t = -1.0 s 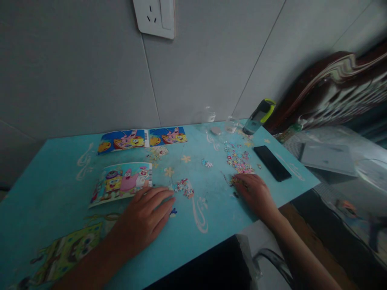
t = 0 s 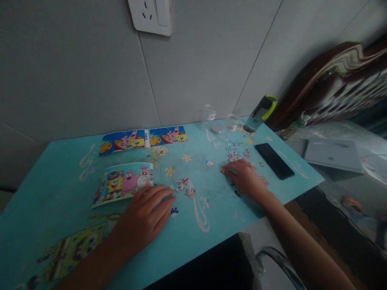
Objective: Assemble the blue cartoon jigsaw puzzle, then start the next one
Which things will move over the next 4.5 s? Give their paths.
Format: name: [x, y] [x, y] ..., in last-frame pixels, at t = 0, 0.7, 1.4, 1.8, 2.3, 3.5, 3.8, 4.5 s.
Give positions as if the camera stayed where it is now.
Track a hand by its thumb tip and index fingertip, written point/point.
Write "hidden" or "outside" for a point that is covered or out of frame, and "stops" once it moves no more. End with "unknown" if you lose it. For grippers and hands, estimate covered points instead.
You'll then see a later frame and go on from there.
yellow and blue puzzle piece: [223, 170] [217, 166] stops
pink puzzle piece: hidden hidden hidden hidden hidden hidden [252, 170] [221, 169]
right hand: [226, 171]/[223, 170] [221, 167]/[217, 167] [243, 188]/[238, 184] [241, 186]/[236, 183] [198, 187]/[190, 186] [255, 180]/[252, 175] [254, 180]/[252, 172] [240, 165]/[235, 160]

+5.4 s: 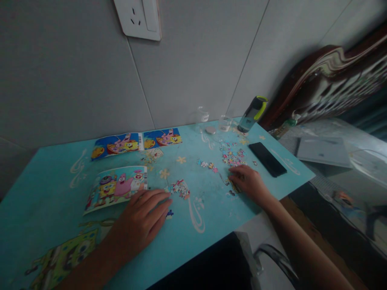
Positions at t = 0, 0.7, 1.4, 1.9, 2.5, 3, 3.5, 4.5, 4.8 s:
pink puzzle piece: [215, 170] [215, 170] [215, 170] [215, 170] [215, 170] [216, 170] [203, 169] hidden hidden
dark multicolored puzzle piece: hidden hidden [236, 176] [208, 187] [204, 189] hidden hidden hidden hidden
right hand: [232, 177]/[229, 171] [247, 184]/[244, 177] [240, 183]/[236, 175] [212, 187]/[207, 182] [207, 190]/[202, 186] [221, 178]/[217, 170] [209, 180]/[203, 170] [203, 201]/[193, 190] [234, 181]/[231, 171]

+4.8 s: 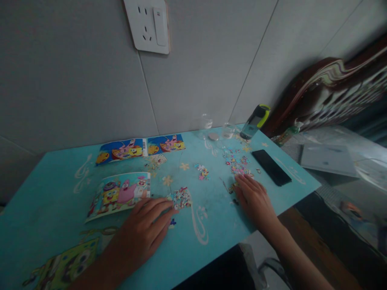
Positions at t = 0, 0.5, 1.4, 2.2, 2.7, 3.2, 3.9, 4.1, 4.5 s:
pink patterned puzzle piece: hidden hidden hidden [223, 183] [178, 208] [169, 201] [188, 202] [192, 191] [200, 170]
left hand: [167, 220]/[179, 211] [168, 218]/[177, 212] [168, 219]/[177, 213] [168, 220]/[178, 214] [179, 210]/[181, 213] [168, 199]/[174, 205] [188, 202]/[187, 210] [194, 191]/[190, 199] [202, 172]/[199, 176]
right hand: [237, 189]/[234, 179] [235, 196]/[228, 186] [227, 182]/[226, 182] [225, 182]/[226, 184] [182, 212]/[180, 212] [187, 206]/[182, 201] [193, 212]/[187, 202] [222, 196]/[216, 187] [235, 182]/[234, 180]

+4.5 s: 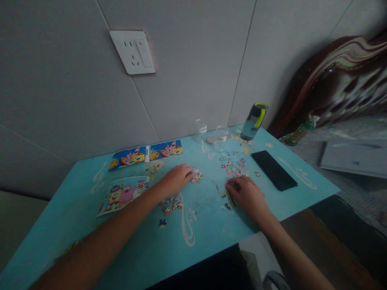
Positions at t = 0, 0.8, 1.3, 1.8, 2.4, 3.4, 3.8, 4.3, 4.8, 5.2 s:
magenta puzzle piece: hidden hidden hidden hidden hidden hidden hidden hidden [224, 166] [199, 185]
left hand: [195, 175]/[193, 179] [191, 176]/[193, 172] [152, 200]/[158, 190] [153, 209]/[161, 200] stops
right hand: [229, 185]/[229, 183] [231, 188]/[226, 184] [245, 189]/[239, 182] [248, 187]/[237, 176] [244, 198]/[228, 187] [232, 170]/[233, 167] [231, 170]/[232, 169] [218, 177]/[213, 174] [226, 167]/[226, 165] [203, 185]/[203, 187]

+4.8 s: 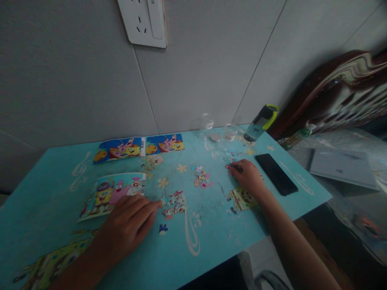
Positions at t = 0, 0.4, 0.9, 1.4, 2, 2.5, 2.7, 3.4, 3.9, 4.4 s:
magenta puzzle piece: [227, 167] [204, 186] [196, 188] hidden hidden hidden hidden hidden hidden hidden
pink and white puzzle piece: hidden hidden hidden hidden [231, 172] [234, 170] [235, 170] [212, 181] hidden hidden
left hand: [152, 212]/[160, 204] [153, 212]/[161, 206] [152, 213]/[161, 206] [152, 213]/[161, 205] [146, 206]/[153, 200] [147, 208]/[153, 201] stops
right hand: [230, 167]/[229, 166] [210, 187]/[208, 189] [201, 193]/[194, 191] [232, 172]/[232, 170] [233, 174]/[234, 172] [237, 170]/[236, 169] [239, 170]/[238, 168] [218, 184]/[214, 181] [237, 177]/[238, 173] [236, 174]/[236, 176]

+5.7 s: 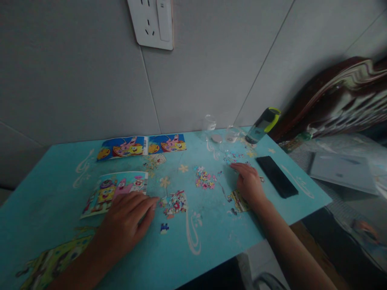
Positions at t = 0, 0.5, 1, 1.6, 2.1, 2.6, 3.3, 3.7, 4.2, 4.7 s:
right hand: [241, 176]/[229, 166] [243, 181]/[229, 166] [241, 178]/[227, 166] [226, 211]/[210, 204] [235, 173]/[224, 163] [244, 187]/[229, 175] [234, 170]/[222, 158] [234, 177]/[216, 163] [244, 180]/[230, 166] [218, 215]/[192, 202]

